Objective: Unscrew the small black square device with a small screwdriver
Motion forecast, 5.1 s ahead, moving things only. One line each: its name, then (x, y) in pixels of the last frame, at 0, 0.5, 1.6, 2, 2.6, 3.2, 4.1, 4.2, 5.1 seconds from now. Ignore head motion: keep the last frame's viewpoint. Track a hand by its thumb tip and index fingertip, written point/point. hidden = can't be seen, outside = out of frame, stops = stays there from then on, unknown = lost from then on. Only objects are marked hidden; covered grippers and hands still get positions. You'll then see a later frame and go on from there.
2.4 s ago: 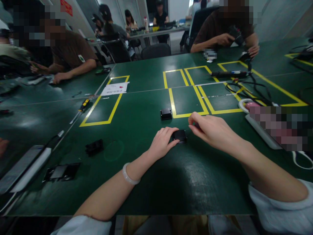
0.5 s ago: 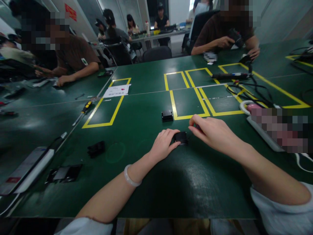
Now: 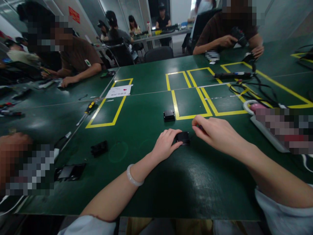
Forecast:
right hand: (194, 128)/(195, 128) (195, 127)/(194, 124) (194, 128)/(195, 126) (192, 128)/(195, 126) (195, 128)/(194, 125) (196, 129)/(193, 123) stops

